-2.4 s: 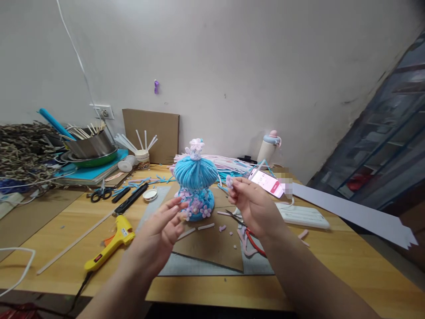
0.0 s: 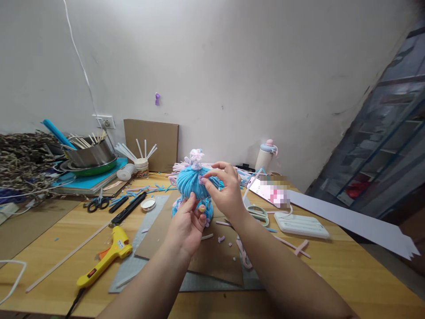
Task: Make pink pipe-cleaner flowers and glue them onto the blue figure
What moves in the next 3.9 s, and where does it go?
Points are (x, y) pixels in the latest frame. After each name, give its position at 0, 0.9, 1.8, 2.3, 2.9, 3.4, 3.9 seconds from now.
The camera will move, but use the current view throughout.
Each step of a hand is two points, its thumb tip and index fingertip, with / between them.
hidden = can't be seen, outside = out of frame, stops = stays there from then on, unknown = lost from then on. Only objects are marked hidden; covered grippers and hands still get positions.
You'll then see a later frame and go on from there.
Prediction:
left hand: (194, 194)/(196, 195) (196, 194)/(197, 195) (192, 199)/(193, 198) (197, 224)/(196, 214) (173, 230)/(168, 247) (177, 233)/(171, 225) (178, 236)/(174, 228)
right hand: (206, 179)/(205, 178) (212, 175)/(209, 174) (315, 233)/(308, 227) unknown

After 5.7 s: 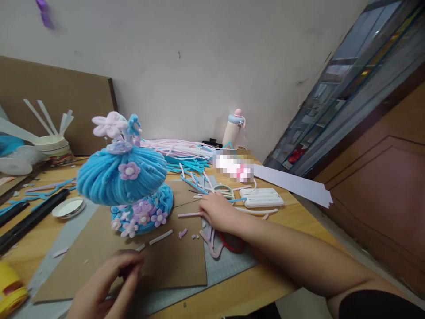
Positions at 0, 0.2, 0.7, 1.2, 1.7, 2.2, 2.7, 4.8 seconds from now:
pale pink pipe cleaner: (203, 214) (218, 178) (256, 142) (175, 252) (189, 248) (172, 304) (212, 250) (214, 243)
left hand: (139, 275)/(139, 262) (139, 275)/(140, 262) (142, 275)/(145, 264) (159, 267)/(166, 250) outside/(109, 317) outside (57, 308)/(60, 296) (99, 286)/(103, 284)
right hand: (200, 210)/(204, 212) (216, 176)/(217, 179) (263, 129)/(263, 134) (180, 254)/(179, 254) (259, 206)/(252, 202) (192, 295)/(184, 304) (222, 249)/(214, 257) (221, 248)/(210, 247)

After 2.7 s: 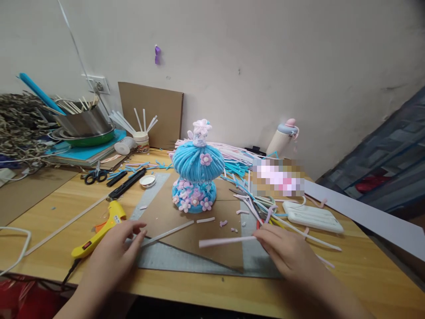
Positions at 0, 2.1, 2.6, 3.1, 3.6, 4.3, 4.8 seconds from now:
pale pink pipe cleaner: (252, 238) (255, 234) (254, 229) (253, 229) (252, 228) (268, 176) (242, 189)
long translucent glue stick: (159, 237) (159, 237) (159, 237) (138, 235) (167, 190) stops
pair of translucent glue sticks: hidden (152, 219) (145, 232) (138, 213) (146, 195) (235, 211) (231, 218)
left hand: (149, 233)/(148, 228) (173, 229)/(173, 230) (174, 232)/(174, 232) (160, 194)/(154, 202) (168, 167)/(166, 170) (250, 217)/(241, 231) (244, 223)/(235, 235)
right hand: (264, 241)/(253, 245) (261, 240)/(251, 236) (262, 236)/(252, 234) (262, 237)/(252, 234) (261, 239)/(249, 232) (256, 192)/(233, 198) (238, 200)/(221, 213)

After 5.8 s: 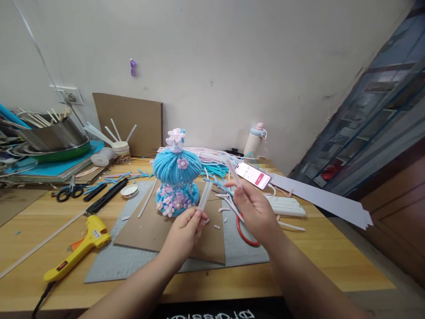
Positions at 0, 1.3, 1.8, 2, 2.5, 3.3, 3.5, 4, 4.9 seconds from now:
pale pink pipe cleaner: (236, 181) (208, 235) (215, 246) (203, 234) (201, 223) (203, 232) (202, 226) (214, 267) (202, 233)
pair of translucent glue sticks: (201, 209) (206, 233) (202, 237) (200, 239) (194, 235) (191, 245) (190, 248) (211, 270) (199, 249)
left hand: (205, 211)/(206, 221) (207, 225)/(207, 249) (211, 257)/(210, 268) (210, 237)/(206, 254) (205, 220)/(205, 235) (207, 233)/(202, 252) (204, 225)/(203, 240) (214, 273)/(200, 288) (202, 236)/(201, 248)
right hand: (234, 190)/(223, 189) (213, 238)/(210, 243) (218, 255)/(221, 256) (209, 236)/(214, 239) (209, 230)/(204, 234) (212, 232)/(213, 237) (209, 234)/(211, 241) (217, 262)/(218, 262) (207, 232)/(207, 237)

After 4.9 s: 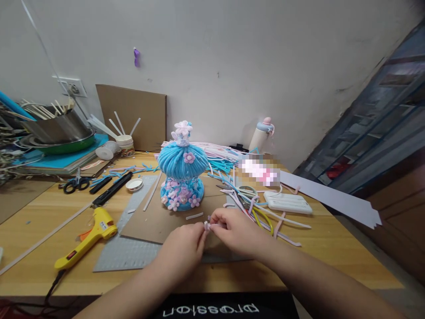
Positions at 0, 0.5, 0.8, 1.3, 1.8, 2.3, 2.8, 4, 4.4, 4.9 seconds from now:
pale pink pipe cleaner: (207, 227) (207, 222) (217, 269) (210, 248) (212, 248) (213, 251) (213, 251) (210, 268) (203, 244) (204, 227)
pair of translucent glue sticks: (206, 243) (199, 232) (209, 269) (201, 252) (201, 255) (201, 256) (201, 256) (206, 270) (195, 261) (201, 250)
left hand: (207, 229)/(206, 241) (208, 221)/(205, 237) (218, 274)/(203, 293) (211, 243)/(209, 267) (211, 252)/(209, 269) (215, 248)/(208, 272) (217, 249)/(206, 273) (209, 265)/(199, 297) (202, 233)/(204, 269) (209, 223)/(203, 234)
right hand: (212, 226)/(213, 231) (212, 225)/(215, 230) (222, 271)/(226, 270) (218, 247)/(221, 249) (218, 247)/(223, 247) (219, 248)/(225, 251) (217, 249)/(224, 250) (216, 269)/(196, 259) (205, 247)/(208, 249) (205, 229)/(211, 239)

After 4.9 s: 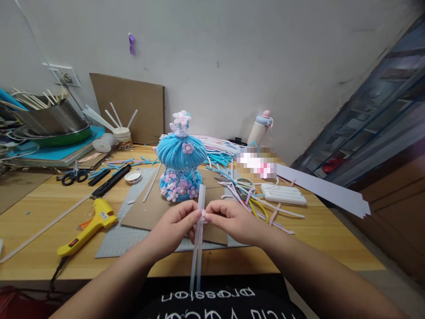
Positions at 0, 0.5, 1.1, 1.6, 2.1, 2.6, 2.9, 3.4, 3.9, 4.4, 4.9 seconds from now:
pale pink pipe cleaner: (202, 215) (203, 212) (201, 209) (202, 211) (204, 209) (204, 211) (202, 209) (201, 210) (204, 203) (215, 217) (223, 228)
pair of translucent glue sticks: (199, 236) (200, 235) (198, 233) (199, 234) (202, 229) (200, 232) (199, 229) (199, 225) (204, 213) (208, 219) (205, 236)
left hand: (206, 211)/(200, 222) (211, 216)/(209, 221) (204, 209)/(206, 213) (208, 209)/(206, 217) (208, 211)/(207, 218) (210, 214)/(206, 221) (206, 210)/(204, 216) (205, 213)/(202, 220) (207, 212)/(208, 208) (200, 226)/(213, 205) (199, 244)/(200, 237)
right hand: (202, 217)/(208, 227) (209, 213)/(214, 222) (210, 219)/(207, 216) (210, 217)/(211, 218) (210, 213)/(212, 220) (211, 218)/(215, 227) (209, 215)/(208, 215) (207, 214)/(207, 224) (209, 205)/(212, 213) (223, 223)/(229, 199) (216, 231)/(219, 233)

